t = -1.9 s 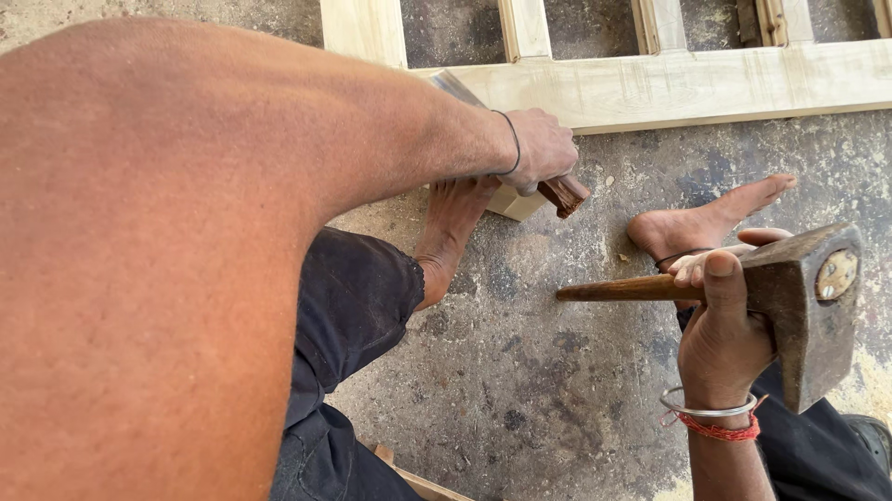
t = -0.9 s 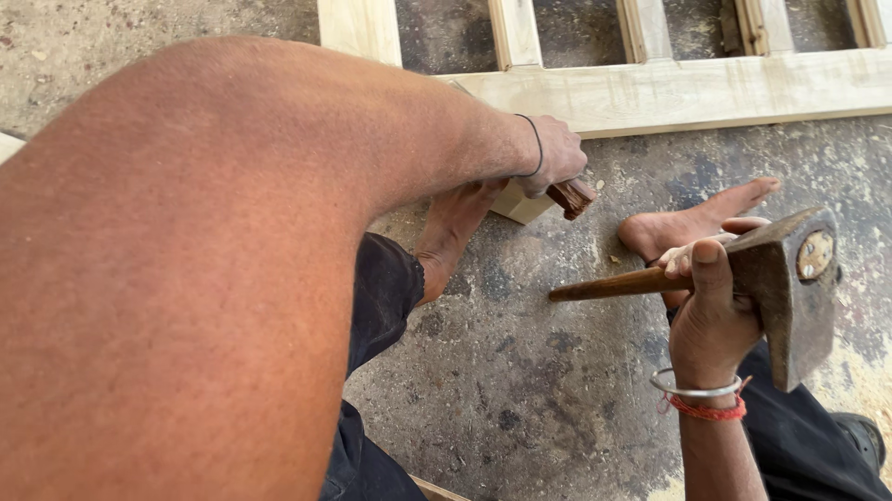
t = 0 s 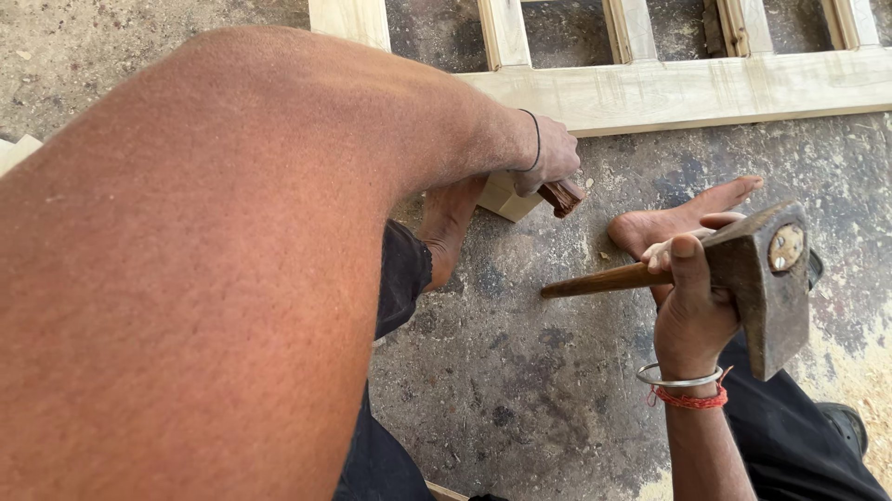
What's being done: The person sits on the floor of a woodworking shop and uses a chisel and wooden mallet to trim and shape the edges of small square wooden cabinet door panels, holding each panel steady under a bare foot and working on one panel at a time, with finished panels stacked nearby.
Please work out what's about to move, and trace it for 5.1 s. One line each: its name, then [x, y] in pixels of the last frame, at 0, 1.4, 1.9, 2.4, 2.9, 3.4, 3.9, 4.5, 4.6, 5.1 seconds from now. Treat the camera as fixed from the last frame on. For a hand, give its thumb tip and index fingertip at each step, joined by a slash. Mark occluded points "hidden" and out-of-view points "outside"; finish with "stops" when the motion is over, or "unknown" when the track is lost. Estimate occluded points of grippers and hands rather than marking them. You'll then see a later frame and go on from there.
wooden-handled chisel: [555, 192] [583, 50] [580, 71] [566, 55] [544, 59] [548, 59] [531, 24] [504, 12] [502, 6] [489, 15]
adze hammer with wooden handle: [693, 269] [641, 254] [643, 257] [635, 244] [569, 150] [591, 181] [592, 155] [663, 143] [663, 142] [623, 110]
left hand: [520, 186]/[534, 177] [607, 100]/[608, 51] [604, 114]/[607, 65] [589, 95]/[597, 17] [569, 101]/[577, 47] [581, 98]/[585, 33] [561, 53]/[557, 31] [544, 32]/[532, 27] [540, 35]/[542, 13] [532, 32]/[524, 30]
right hand: [685, 234]/[707, 222] [668, 245]/[696, 237] [664, 244]/[691, 233] [678, 214]/[670, 231] [648, 79]/[617, 129] [669, 86]/[635, 139] [629, 57]/[615, 112] [612, 50]/[625, 95] [600, 76]/[620, 116] [603, 18]/[608, 73]

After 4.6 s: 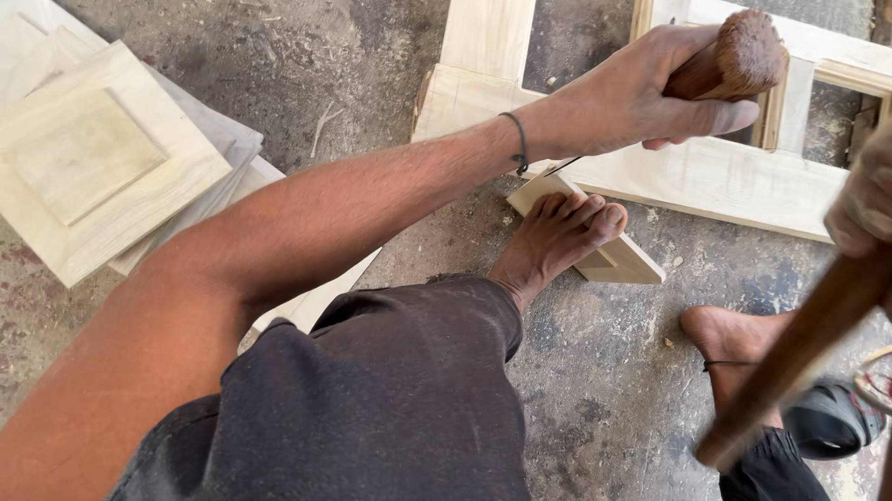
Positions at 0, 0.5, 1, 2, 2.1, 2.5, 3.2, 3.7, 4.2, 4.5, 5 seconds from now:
wooden-handled chisel: [708, 72] [681, 72] [607, 83] [623, 41] [610, 68] [624, 103] [524, 154] [580, 80] [548, 101] [542, 115] [536, 124]
adze hammer with wooden handle: [843, 295] [817, 247] [803, 223] [795, 212] [793, 216] [720, 327] [593, 386] [571, 393] stops
small square wooden panel: [602, 250] [602, 250] [602, 250] [602, 250] [602, 250] [602, 250] [602, 250] [626, 185] [620, 197] [609, 233] [599, 249]
left hand: [749, 126]/[747, 93] [733, 115]/[709, 99] [659, 113]/[645, 100] [679, 69]/[658, 69] [661, 97]/[646, 91] [649, 139]/[654, 104] [539, 183]/[529, 173] [596, 100]/[582, 91] [554, 127]/[542, 124] [555, 138]/[541, 140] [548, 152]/[533, 144]
right hand: [757, 169]/[757, 216] [794, 111]/[769, 170] [790, 107]/[741, 149] [746, 80]/[725, 140] [706, 98]/[707, 153] [768, 245]/[709, 263] [609, 334]/[621, 356] [672, 213]/[659, 222] [659, 220]/[641, 229] [632, 255]/[621, 256] [605, 262]/[595, 257]

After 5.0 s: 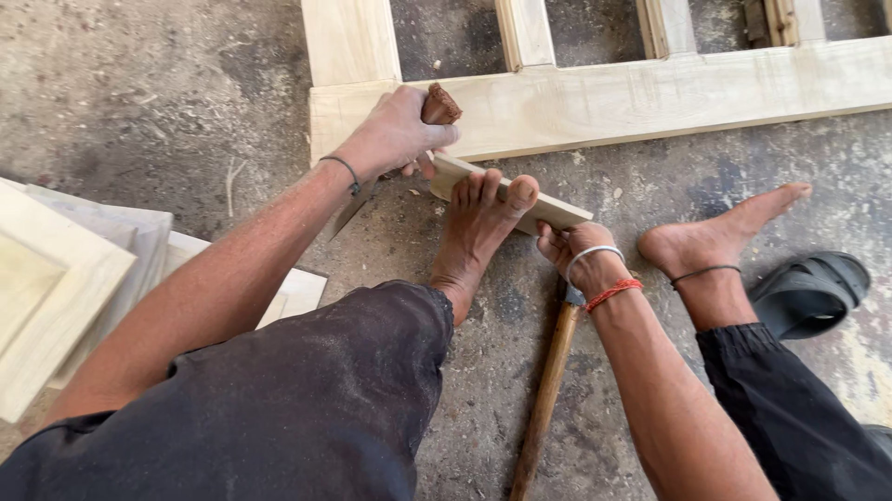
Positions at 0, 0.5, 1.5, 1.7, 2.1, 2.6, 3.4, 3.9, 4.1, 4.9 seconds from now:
wooden-handled chisel: [432, 111] [412, 125] [631, 51] [651, 77] [634, 63] [651, 67] [634, 50] [650, 48] [646, 49] [647, 61]
adze hammer with wooden handle: [557, 359] [557, 353] [602, 339] [656, 313] [655, 285] [669, 279] [657, 270] [639, 274] [643, 266] [700, 259]
left hand: [453, 133]/[439, 131] [482, 5]/[464, 59] [661, 107]/[656, 33] [671, 119]/[676, 43] [666, 108]/[670, 29] [679, 113]/[684, 6] [667, 93]/[655, 34] [676, 87]/[672, 35] [681, 90]/[682, 24] [657, 105]/[657, 55]
right hand: [560, 216]/[549, 214] [577, 277]/[577, 314] [639, 254]/[604, 275] [729, 222]/[688, 251] [724, 147]/[690, 202] [753, 163]/[707, 217] [731, 143]/[707, 185] [731, 141]/[699, 173] [731, 134]/[703, 182] [741, 143]/[720, 181]

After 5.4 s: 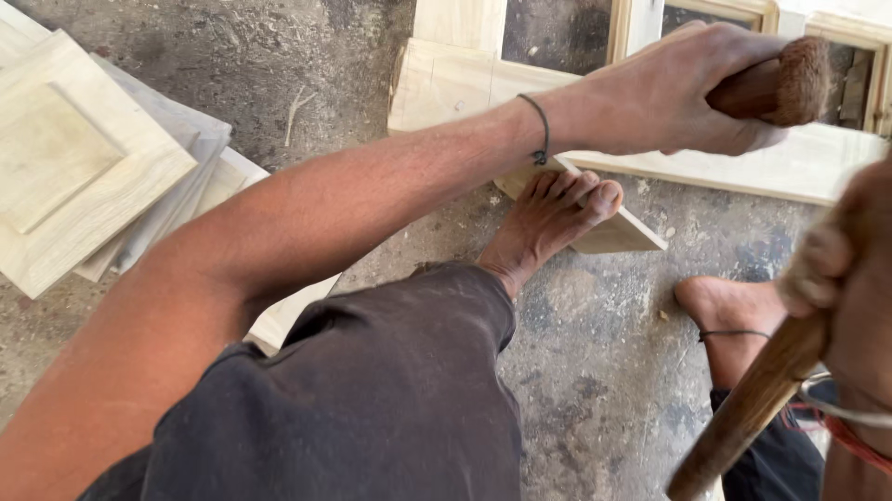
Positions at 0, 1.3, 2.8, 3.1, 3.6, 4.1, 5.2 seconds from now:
wooden-handled chisel: [755, 90] [603, 59] [695, 60] [701, 131] [690, 154] [689, 160] [702, 127]
adze hammer with wooden handle: [808, 323] [764, 251] [771, 354] [781, 404] [795, 403] [795, 391] [843, 340]
left hand: [786, 141]/[783, 77] [667, 83]/[642, 79] [706, 22]/[701, 16] [760, 65]/[743, 94] [755, 117]/[726, 116] [749, 133]/[735, 108] [763, 148]/[737, 133]
right hand: [877, 204]/[822, 249] [786, 129]/[757, 197] [721, 318]/[723, 327] [730, 366]/[733, 381] [780, 357]/[760, 369] [782, 345]/[767, 361] [807, 281]/[810, 294]

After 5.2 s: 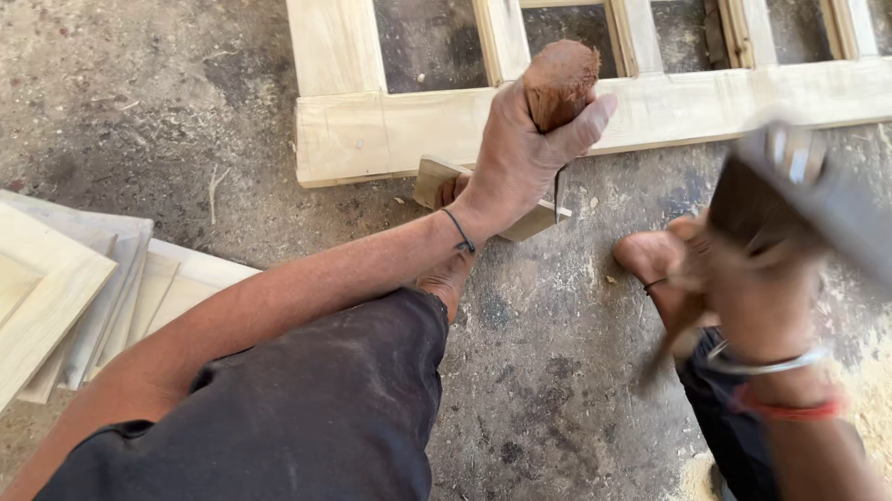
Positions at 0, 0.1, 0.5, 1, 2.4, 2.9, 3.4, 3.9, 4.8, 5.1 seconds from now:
wooden-handled chisel: [557, 109] [555, 103] [540, 92] [581, 110] [561, 103] [573, 107] [586, 109] [582, 101] [569, 107] [573, 111]
adze hammer with wooden handle: [732, 257] [766, 228] [769, 157] [796, 176] [780, 188] [769, 192] [763, 165] [816, 201] [776, 226] [766, 226]
left hand: [607, 113]/[590, 105] [605, 109]/[590, 113] [583, 92]/[579, 74] [630, 127]/[611, 123] [614, 107]/[597, 121] [622, 117]/[604, 124] [631, 130]/[609, 130] [633, 114]/[610, 121] [621, 117]/[607, 128] [625, 117]/[607, 130]
right hand: [687, 215]/[696, 226] [749, 139]/[733, 203] [687, 62]/[698, 81] [715, 38]/[725, 80] [735, 34]/[722, 124] [692, 24]/[689, 99] [679, 50]/[701, 112] [759, 36]/[747, 126] [735, 77]/[722, 172] [724, 96]/[717, 165]

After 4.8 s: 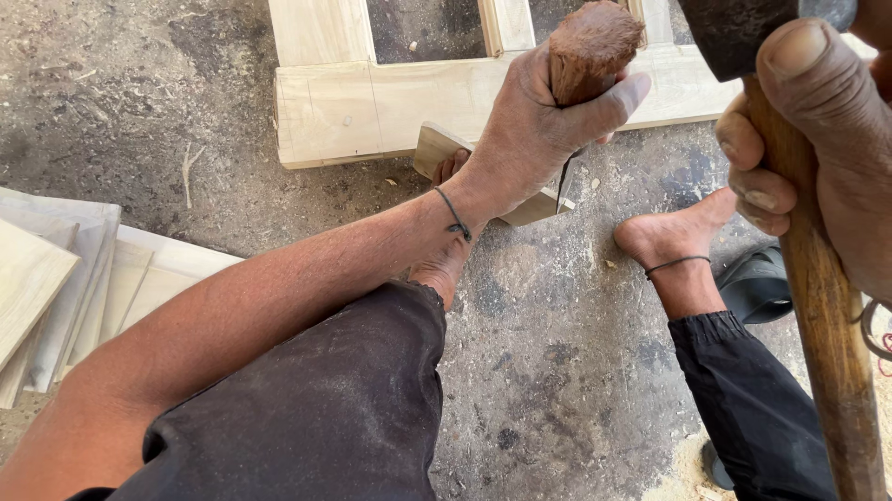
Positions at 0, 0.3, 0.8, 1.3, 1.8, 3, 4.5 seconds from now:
wooden-handled chisel: [580, 84] [585, 88] [594, 91] [604, 84] [614, 76] [632, 97] [660, 165]
adze hammer with wooden handle: [808, 223] [801, 224] [822, 193] outside outside outside [870, 297]
left hand: [639, 96]/[620, 108] [643, 96]/[620, 110] [644, 106]/[612, 121] [657, 105]/[633, 98] [669, 94]/[624, 106] [683, 120]/[656, 102] [693, 199]/[694, 135]
right hand: [782, 55]/[746, 160] [771, 78]/[744, 153] [738, 22]/[727, 42] outside [856, 75]/[832, 74] [858, 3]/[801, 34] [861, 158]/[797, 189]

